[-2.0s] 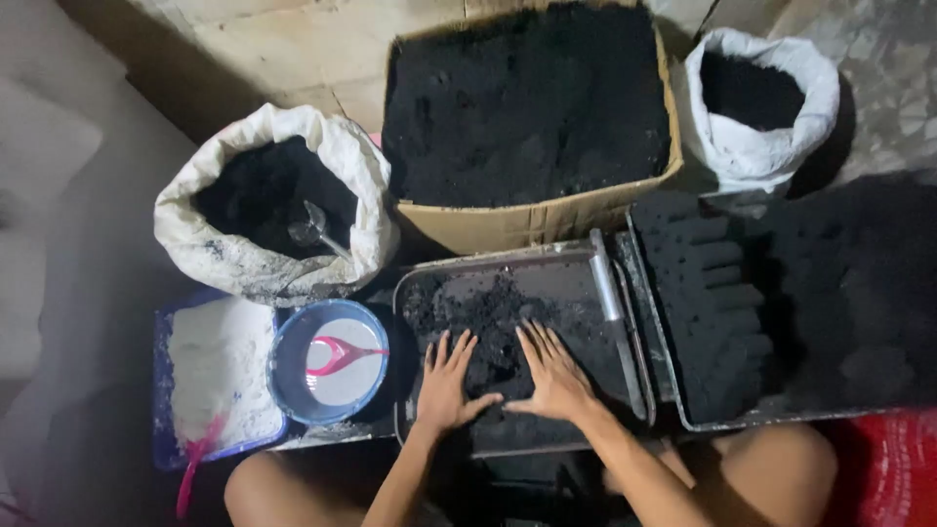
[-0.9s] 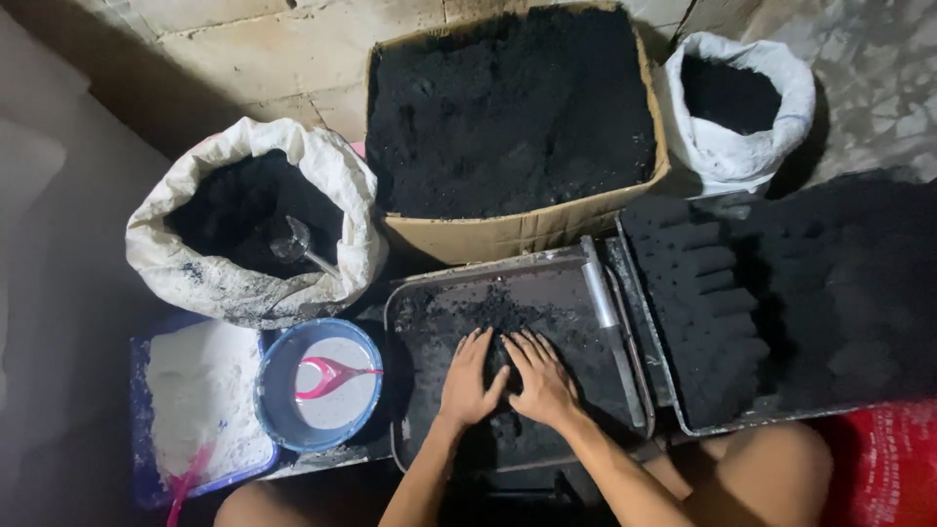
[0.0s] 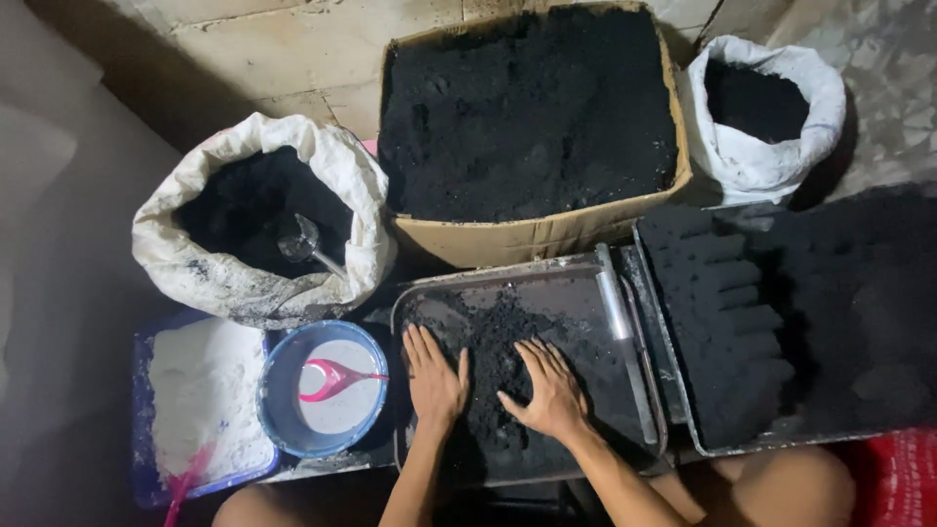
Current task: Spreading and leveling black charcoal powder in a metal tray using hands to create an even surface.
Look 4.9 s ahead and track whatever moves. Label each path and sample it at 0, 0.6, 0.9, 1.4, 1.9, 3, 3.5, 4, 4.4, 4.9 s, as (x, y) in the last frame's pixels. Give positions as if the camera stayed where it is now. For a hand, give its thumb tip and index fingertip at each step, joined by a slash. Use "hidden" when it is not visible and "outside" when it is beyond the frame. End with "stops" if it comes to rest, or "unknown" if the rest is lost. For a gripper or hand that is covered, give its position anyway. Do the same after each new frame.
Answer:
clumpy black charcoal powder mixture: (495, 375) (501, 370) (504, 380) (507, 385) (506, 391) (489, 358) (486, 361) (486, 357) stops
left hand: (466, 351)/(424, 327) (505, 391)/(482, 350) (505, 384)/(502, 360) (497, 376)/(482, 381) (475, 385)/(467, 374) (466, 372)/(453, 344) stops
right hand: (501, 394)/(516, 344) (500, 405)/(516, 342) (514, 394)/(506, 359) (522, 385)/(535, 379) (532, 370)/(532, 350) (512, 355)/(517, 353) (481, 400)/(487, 310) (496, 370)/(491, 359) (501, 341)/(500, 319) (519, 321)/(507, 315)

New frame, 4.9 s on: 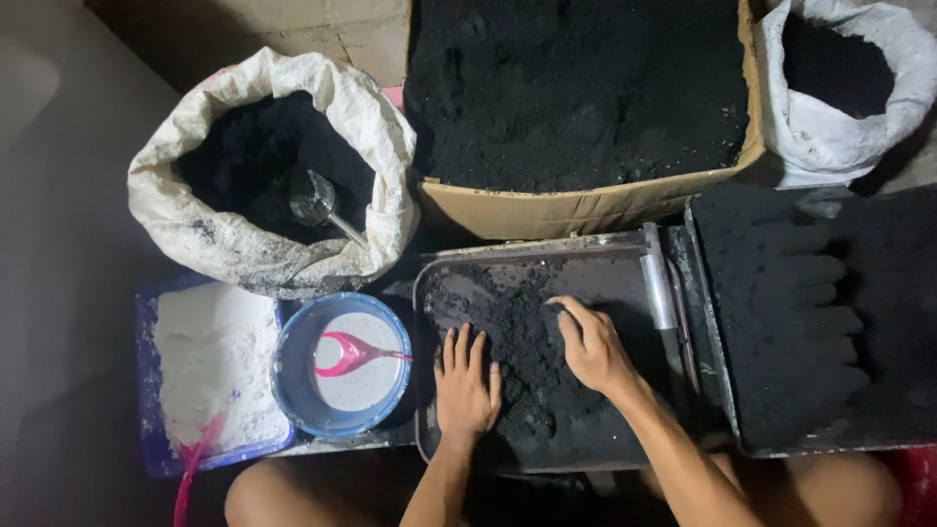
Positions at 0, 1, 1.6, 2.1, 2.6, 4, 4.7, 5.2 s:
right hand: (561, 314)/(545, 305) (569, 328)/(559, 306) (528, 418)/(544, 310) (536, 385)/(516, 352) (540, 329)/(533, 309) (573, 302)/(582, 334) (584, 350)/(590, 351) (529, 387)/(514, 352)

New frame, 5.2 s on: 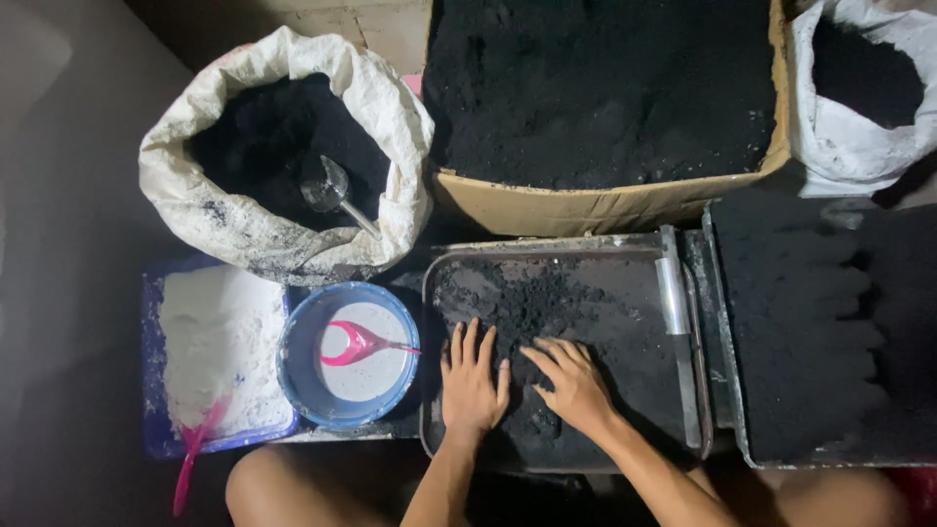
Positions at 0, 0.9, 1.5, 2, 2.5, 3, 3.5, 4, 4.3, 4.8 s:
right hand: (537, 385)/(524, 349) (535, 363)/(540, 349) (564, 344)/(584, 351) (573, 332)/(559, 307) (589, 320)/(579, 310) (588, 295)/(592, 302) (588, 300)/(588, 281) (589, 313)/(572, 310) (583, 307)/(574, 293) (575, 307)/(565, 290)

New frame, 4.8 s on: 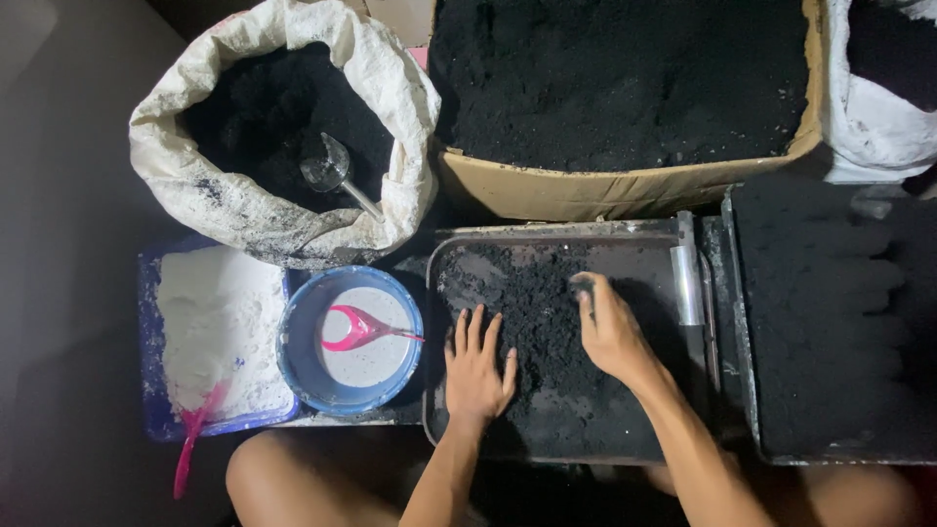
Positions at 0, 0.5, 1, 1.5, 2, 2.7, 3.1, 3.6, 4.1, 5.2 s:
clumpy black charcoal powder mixture: (545, 326) (540, 328) (529, 328) (560, 356) (566, 355) (572, 372) (577, 381) (570, 368) (564, 362) (517, 338)
left hand: (512, 349)/(499, 317) (512, 349)/(501, 316) (511, 350)/(501, 319) (540, 383)/(515, 327) (513, 375)/(530, 344) (522, 375)/(526, 338) (533, 359)/(533, 354) (519, 355)/(521, 332) (518, 358)/(514, 339) (500, 369)/(489, 327)
right hand: (586, 298)/(576, 279) (555, 295)/(548, 287) (533, 392)/(523, 348) (591, 351)/(599, 340) (606, 358)/(629, 328) (620, 360)/(629, 324) (630, 329)/(651, 313) (631, 353)/(635, 328) (619, 349)/(617, 333) (508, 380)/(518, 312)

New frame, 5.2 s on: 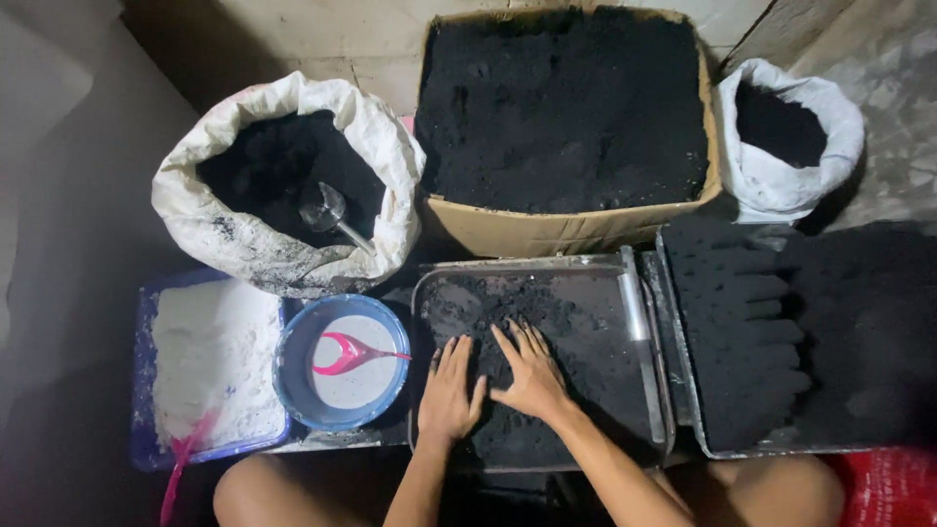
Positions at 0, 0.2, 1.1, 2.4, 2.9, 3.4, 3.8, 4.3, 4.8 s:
clumpy black charcoal powder mixture: (495, 351) (491, 349) (512, 360) (518, 356) (517, 355) (511, 362) (553, 364) (554, 367) (538, 374)
left hand: (482, 378)/(471, 341) (476, 375)/(470, 342) (473, 375)/(471, 340) (474, 371)/(471, 337) (471, 376)/(461, 331) (479, 372)/(466, 336) (565, 419)/(520, 346) (535, 381)/(538, 379) (501, 383)/(500, 348)
right hand: (488, 391)/(495, 329) (503, 387)/(490, 350) (522, 331)/(532, 314) (538, 310)/(539, 304) (475, 391)/(467, 336) (508, 345)/(514, 347) (613, 328)/(615, 317) (575, 339)/(593, 327) (572, 346)/(578, 326)

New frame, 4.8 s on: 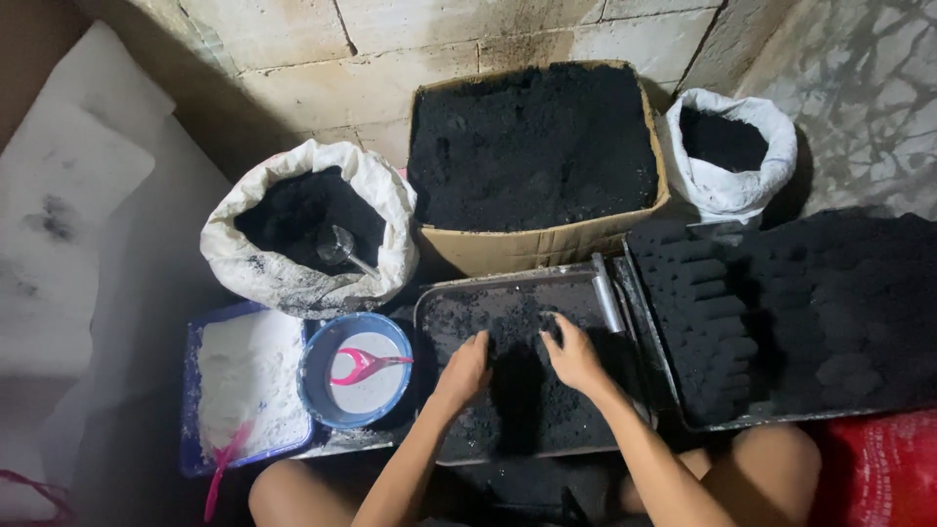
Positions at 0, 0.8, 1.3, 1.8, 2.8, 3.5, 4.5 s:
clumpy black charcoal powder mixture: (518, 362) (521, 359) (521, 358) (522, 357) (521, 359) (488, 354) (528, 361)
left hand: (486, 371)/(484, 342) (476, 348)/(477, 332) (483, 360)/(476, 323) (484, 337)/(484, 331) (509, 360)/(490, 329) (490, 374)/(469, 335) (496, 375)/(507, 345)
right hand: (544, 334)/(549, 318) (561, 319)/(570, 306) (563, 333)/(571, 310) (564, 304)/(573, 304) (548, 332)/(557, 355) (488, 375)/(486, 348) (555, 351)/(567, 345)

